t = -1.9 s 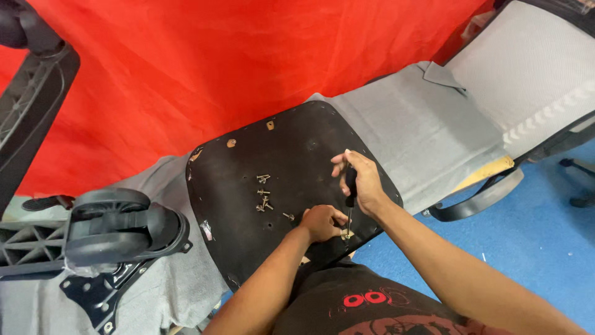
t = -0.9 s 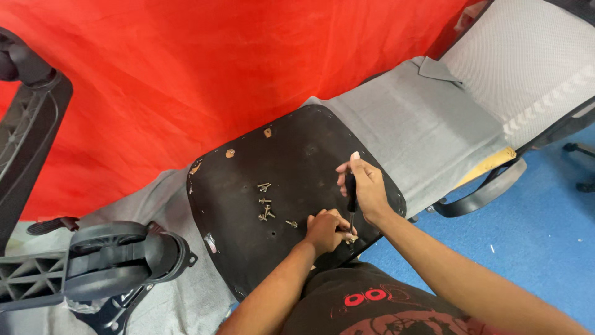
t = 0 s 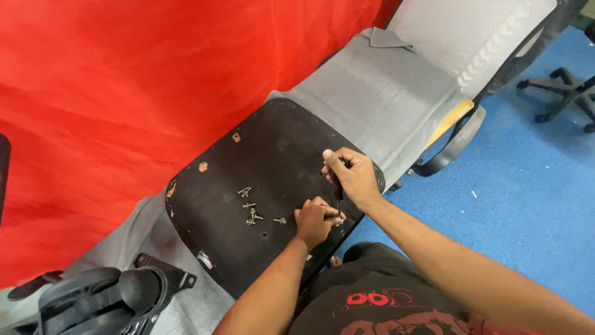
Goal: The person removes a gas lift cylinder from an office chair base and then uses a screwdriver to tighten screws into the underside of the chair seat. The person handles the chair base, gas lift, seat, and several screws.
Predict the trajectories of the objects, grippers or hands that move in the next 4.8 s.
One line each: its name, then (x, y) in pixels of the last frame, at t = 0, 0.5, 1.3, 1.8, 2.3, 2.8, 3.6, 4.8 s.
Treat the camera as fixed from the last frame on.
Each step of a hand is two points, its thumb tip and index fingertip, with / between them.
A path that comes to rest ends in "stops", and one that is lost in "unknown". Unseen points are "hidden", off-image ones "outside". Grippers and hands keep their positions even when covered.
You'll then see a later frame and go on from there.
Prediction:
black-handled screwdriver: (338, 189) (333, 195) (339, 199) (337, 198) (332, 201) (334, 197) (333, 199) (329, 201)
left hand: (340, 220)/(342, 217) (337, 224)/(337, 220) (340, 222)/(338, 222) (340, 226)/(336, 224) stops
right hand: (327, 152)/(326, 166) (314, 164)/(322, 183) (317, 169)/(326, 188) (315, 172)/(328, 188) (308, 179)/(317, 183) (321, 168)/(325, 174) (328, 168)/(324, 180) (318, 170)/(318, 181)

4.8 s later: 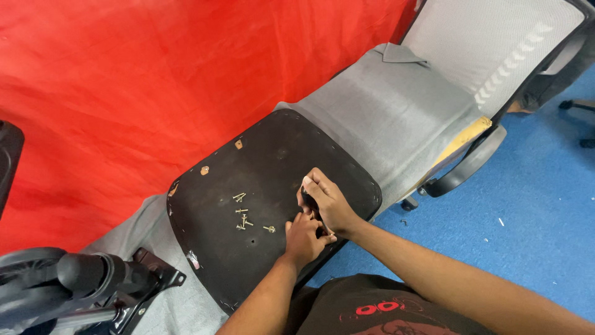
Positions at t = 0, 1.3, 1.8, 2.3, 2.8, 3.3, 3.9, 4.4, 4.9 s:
right hand: (307, 180)/(307, 191) (310, 177)/(311, 185) (317, 172)/(317, 178) (313, 174)/(308, 178) (307, 181)/(308, 185) (305, 180)/(304, 187) (304, 183)/(308, 189) (310, 178)/(305, 195) (308, 183)/(308, 185)

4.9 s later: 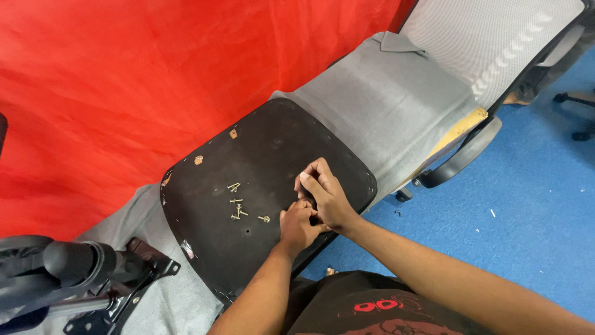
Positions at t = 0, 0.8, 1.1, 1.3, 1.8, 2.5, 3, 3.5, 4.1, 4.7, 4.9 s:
right hand: (305, 175)/(305, 177) (310, 167)/(306, 176) (302, 172)/(304, 178) (305, 172)/(305, 178) (305, 171)/(293, 180) (308, 167)/(307, 175) (295, 177)/(298, 182) (307, 168)/(307, 176) (314, 164)/(305, 184) (298, 176)/(307, 192) (299, 167)/(299, 197)

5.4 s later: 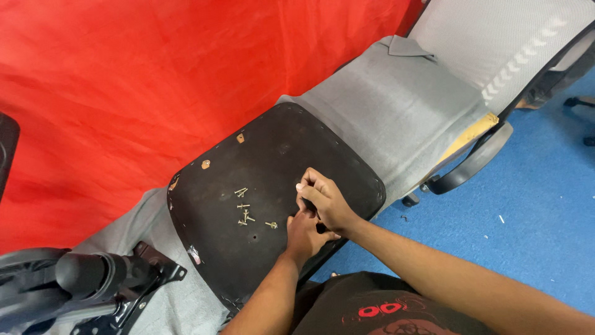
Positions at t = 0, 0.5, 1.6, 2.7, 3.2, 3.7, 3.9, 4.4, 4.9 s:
black-handled screwdriver: (312, 207) (311, 201) (317, 204) (315, 202) (322, 205) (323, 211) (324, 213) (319, 213) (322, 209)
left hand: (338, 237)/(329, 221) (339, 237)/(327, 232) (340, 237)/(328, 234) (343, 238)/(330, 231) (340, 239)/(326, 236) (335, 239)/(328, 230) (333, 236)/(327, 227) (334, 236)/(324, 233) (331, 240)/(327, 219)
right hand: (299, 185)/(306, 192) (303, 174)/(301, 192) (311, 173)/(311, 179) (309, 173)/(306, 185) (316, 172)/(317, 178) (315, 187)/(317, 191) (315, 204)/(317, 201) (321, 196)/(308, 206) (311, 196)/(313, 198)

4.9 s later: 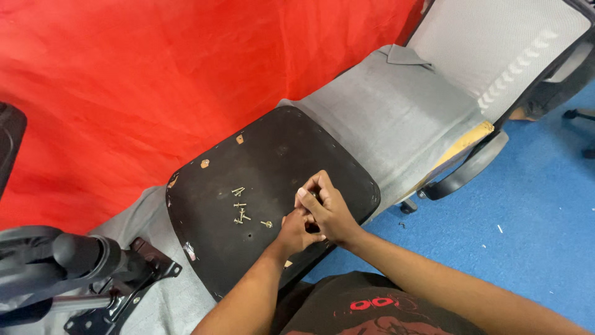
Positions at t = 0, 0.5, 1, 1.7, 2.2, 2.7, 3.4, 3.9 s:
black-handled screwdriver: (314, 204) (327, 199) (328, 199) (325, 200) (320, 206) (320, 207) (313, 212) (322, 198)
right hand: (303, 191)/(306, 194) (336, 168)/(318, 181) (339, 165)/(319, 181) (334, 168)/(316, 187) (314, 184)/(312, 195) (315, 182)/(316, 186) (307, 190)/(307, 193) (323, 170)/(313, 187)

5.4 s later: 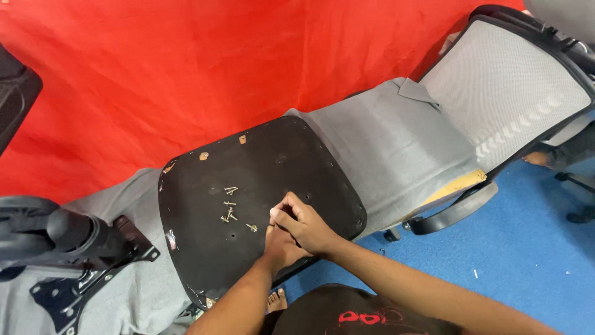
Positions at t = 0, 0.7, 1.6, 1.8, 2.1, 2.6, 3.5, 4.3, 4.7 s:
black-handled screwdriver: (291, 221) (303, 235) (302, 220) (302, 221) (301, 220) (302, 216) (295, 219) stops
left hand: (316, 253)/(306, 223) (311, 250)/(301, 218) (305, 252)/(298, 245) stops
right hand: (275, 212)/(277, 216) (290, 214)/(290, 223) (289, 205)/(295, 206) (303, 193)/(293, 209) (303, 193)/(302, 207) (302, 186)/(300, 200) (289, 190)/(291, 199) (293, 188)/(290, 201) (290, 192)/(289, 202)

